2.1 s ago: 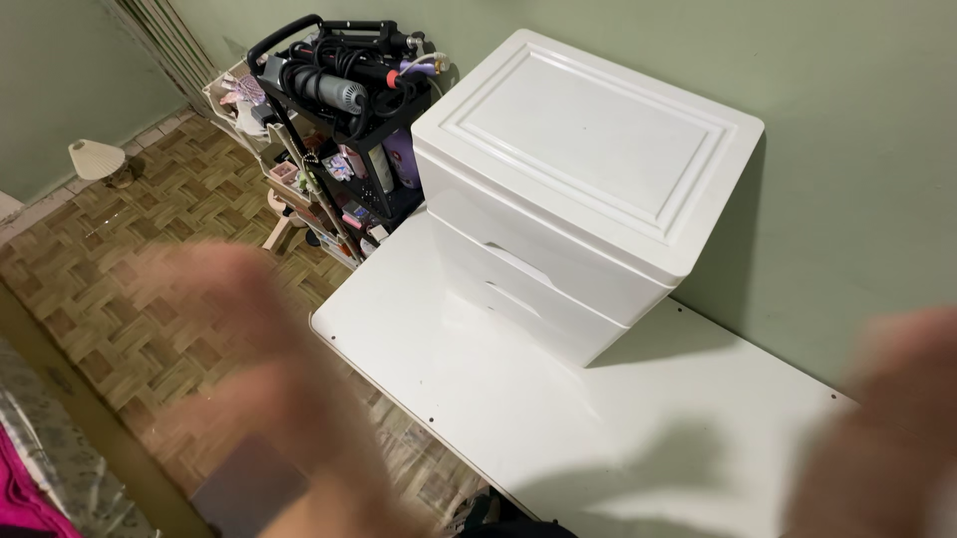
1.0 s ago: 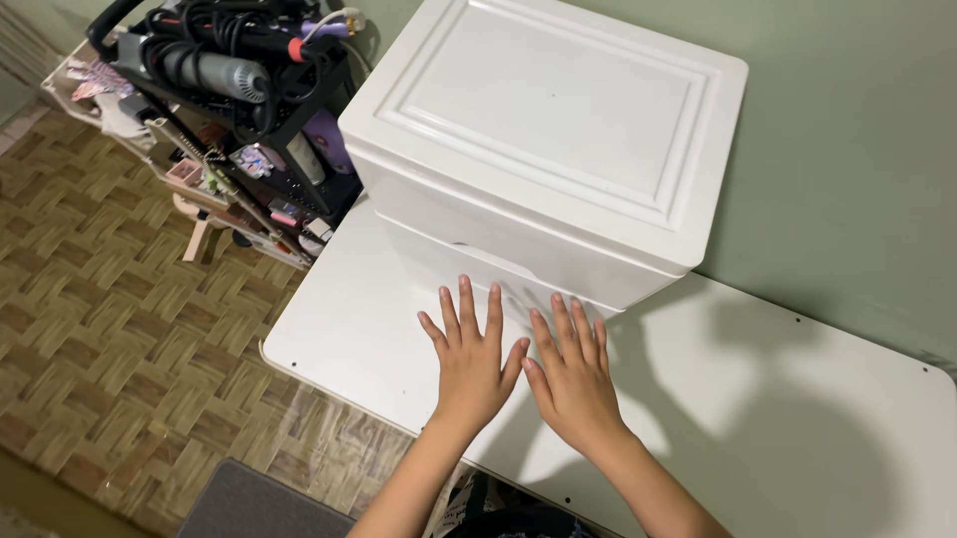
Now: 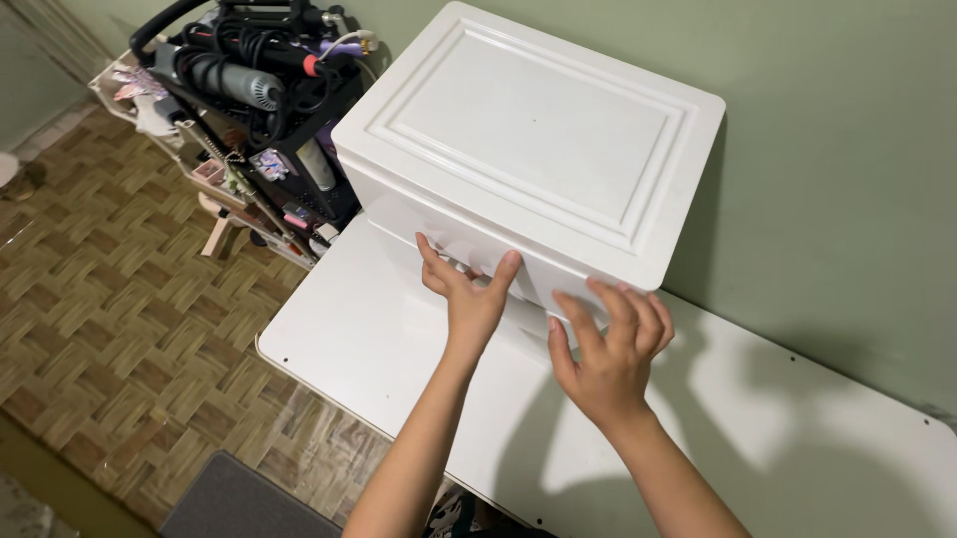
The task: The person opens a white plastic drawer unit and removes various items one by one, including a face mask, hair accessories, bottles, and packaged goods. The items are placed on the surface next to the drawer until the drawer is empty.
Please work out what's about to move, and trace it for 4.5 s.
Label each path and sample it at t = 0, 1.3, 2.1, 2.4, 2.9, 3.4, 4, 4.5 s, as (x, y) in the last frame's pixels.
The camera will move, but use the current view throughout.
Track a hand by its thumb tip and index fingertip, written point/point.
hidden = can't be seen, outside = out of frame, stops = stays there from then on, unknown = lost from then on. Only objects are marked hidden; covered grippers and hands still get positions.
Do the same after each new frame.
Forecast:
white plastic drawer with bottles and tubes: (481, 248) (458, 262) (468, 268) (466, 269) (470, 268) (464, 272) (464, 269) (470, 279)
left hand: (514, 254)/(415, 235) (488, 282)/(396, 261) (505, 308)/(500, 256) (496, 310)/(511, 261) (468, 274)/(510, 261) (503, 289)/(492, 271) (495, 297)/(490, 258) (494, 315)/(483, 261)
right hand: (556, 318)/(558, 296) (585, 282)/(570, 253) (566, 288)/(590, 255) (565, 286)/(591, 250) (619, 300)/(650, 270) (580, 335)/(631, 322) (591, 344)/(616, 328) (630, 342)/(661, 320)

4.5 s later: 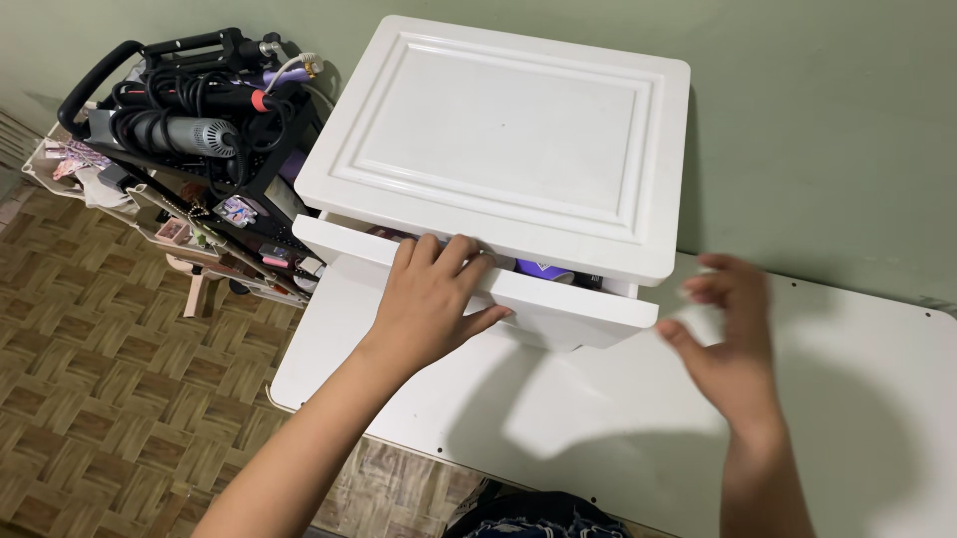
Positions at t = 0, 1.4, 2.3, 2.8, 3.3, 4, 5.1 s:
white plastic drawer with bottles and tubes: (473, 279) (473, 284) (472, 273) (474, 273) (469, 278) (450, 285) (463, 295)
left hand: (505, 313)/(484, 260) (522, 340)/(475, 235) (523, 335)/(494, 212) (514, 321)/(505, 252) (509, 314)/(495, 272) (366, 275)/(369, 272) (354, 278)/(359, 280)
right hand: (647, 315)/(674, 287) (526, 334)/(554, 277) (506, 355)/(522, 233) (518, 332)/(520, 256) (538, 273)/(543, 276) (448, 253)/(415, 243) (428, 259)/(397, 237)

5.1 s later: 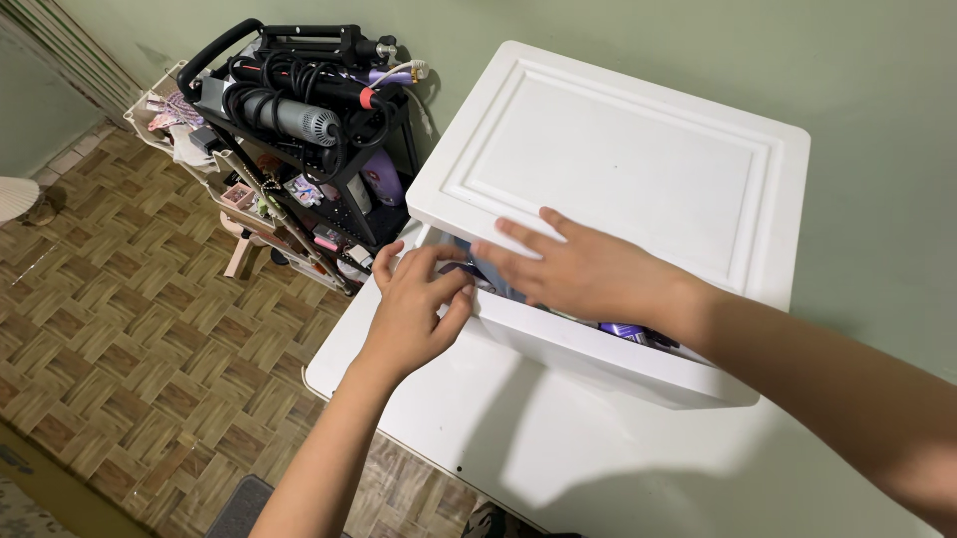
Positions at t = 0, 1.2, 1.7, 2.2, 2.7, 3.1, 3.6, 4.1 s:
white plastic drawer with bottles and tubes: (565, 332) (543, 316) (550, 315) (548, 314) (558, 307) (561, 310) (559, 319) (559, 322)
left hand: (465, 293)/(465, 295) (556, 317)/(528, 244) (562, 319)/(531, 249) (515, 339)/(494, 251) (521, 318)/(514, 266) (531, 298)/(508, 281) (523, 311)/(505, 295) (569, 289)/(597, 244)
right hand: (536, 290)/(510, 263) (630, 357)/(656, 285) (607, 387)/(653, 280) (609, 377)/(653, 282) (618, 362)/(653, 286) (661, 316)/(662, 270) (662, 315)/(678, 274) (584, 366)/(621, 331)

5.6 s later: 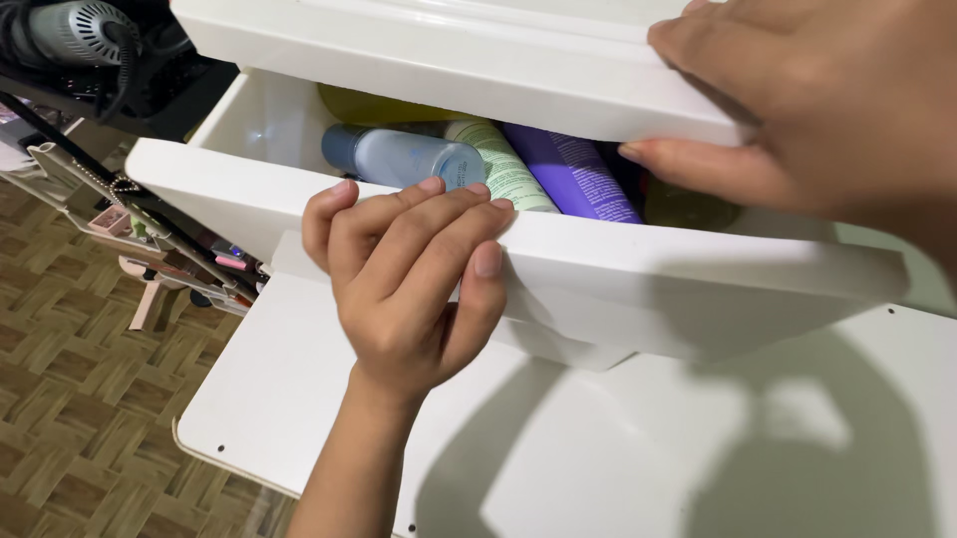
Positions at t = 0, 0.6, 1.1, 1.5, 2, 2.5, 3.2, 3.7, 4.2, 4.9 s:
white plastic drawer with bottles and tubes: (516, 217) (501, 209) (497, 227) (507, 246) (516, 250) (527, 255) (516, 254) (514, 260) (534, 254) (558, 262)
left hand: (497, 227)/(503, 205) (498, 214)/(500, 189) (433, 154)/(419, 40) (419, 148)/(380, 141) (478, 303)/(427, 124) (556, 238)/(528, 125) (537, 245)/(525, 146) (478, 240)/(474, 154) (464, 239)/(461, 178) (584, 265)/(554, 201)
right hand: (641, 148)/(669, 35) (633, 157)/(654, 43) (642, 285)/(610, 211) (535, 258)/(577, 168) (541, 272)/(577, 163) (534, 278)/(576, 162) (577, 296)/(538, 211) (559, 303)/(559, 208) (592, 303)/(534, 215) (693, 211)/(692, 73)

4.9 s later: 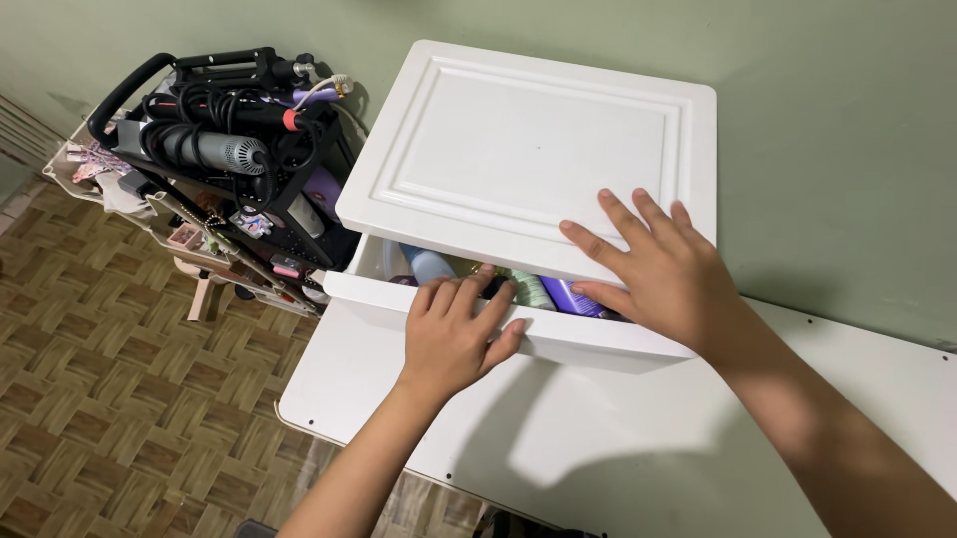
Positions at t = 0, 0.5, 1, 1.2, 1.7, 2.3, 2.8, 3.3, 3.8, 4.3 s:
white plastic drawer with bottles and tubes: (513, 311) (512, 306) (508, 300) (505, 300) (505, 300) (498, 297) (489, 309) (495, 292) (499, 266) (499, 266)
left hand: (522, 317)/(506, 282) (517, 324)/(498, 293) (525, 331)/(496, 288) (528, 323)/(500, 256) (527, 321)/(500, 248) (375, 273)/(330, 230) (356, 282)/(335, 259) (362, 232)/(331, 196) (344, 243)/(320, 219) (506, 333)/(498, 302)
right hand: (575, 290)/(565, 229) (575, 279)/(583, 212) (635, 365)/(677, 264) (631, 348)/(673, 271) (624, 347)/(676, 280) (597, 360)/(622, 319) (602, 370)/(622, 333) (605, 336)/(645, 295) (585, 328)/(614, 320) (533, 353)/(518, 327)

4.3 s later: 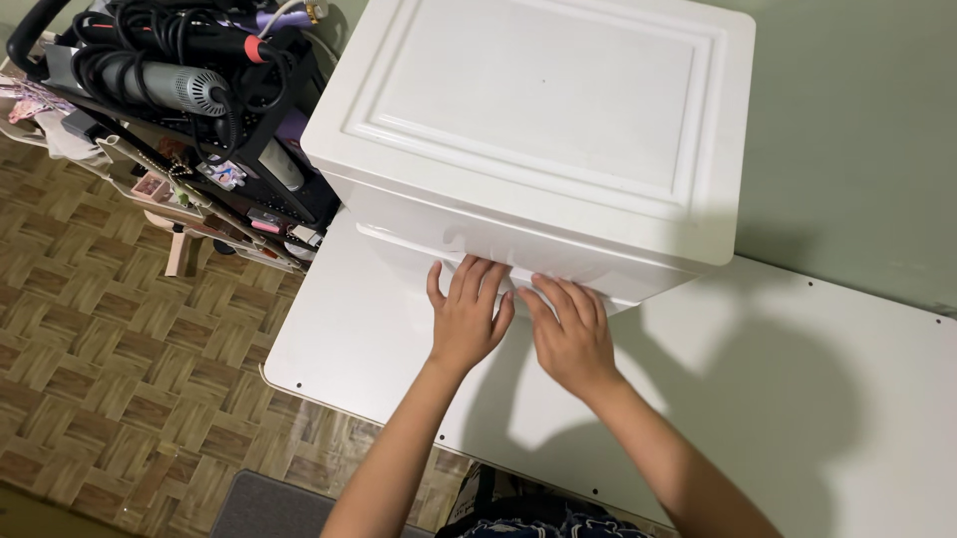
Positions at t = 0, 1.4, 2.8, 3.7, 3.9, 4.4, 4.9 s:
white plastic drawer with accessories: (501, 282) (469, 317) (459, 315) stops
black face mask: hidden (468, 295) (643, 366) stops
small flat white packet: hidden hidden (557, 335) (657, 392) (674, 407) (685, 402) (685, 402)
cream fabric hair accessory: hidden (568, 294) (568, 294) (568, 294) (568, 294) (568, 294) (505, 314)
left hand: (508, 294)/(501, 262) (493, 391)/(477, 350) (552, 351)/(549, 328) (629, 430)/(637, 394) (664, 449)/(684, 416) (494, 339)/(487, 297) (477, 330)/(465, 284)
right hand: (537, 317)/(523, 290) (491, 314)/(502, 267) (671, 368)/(682, 345) (666, 394)/(676, 382) (684, 378)/(698, 358) (550, 345)/(536, 320) (522, 341)/(508, 329)

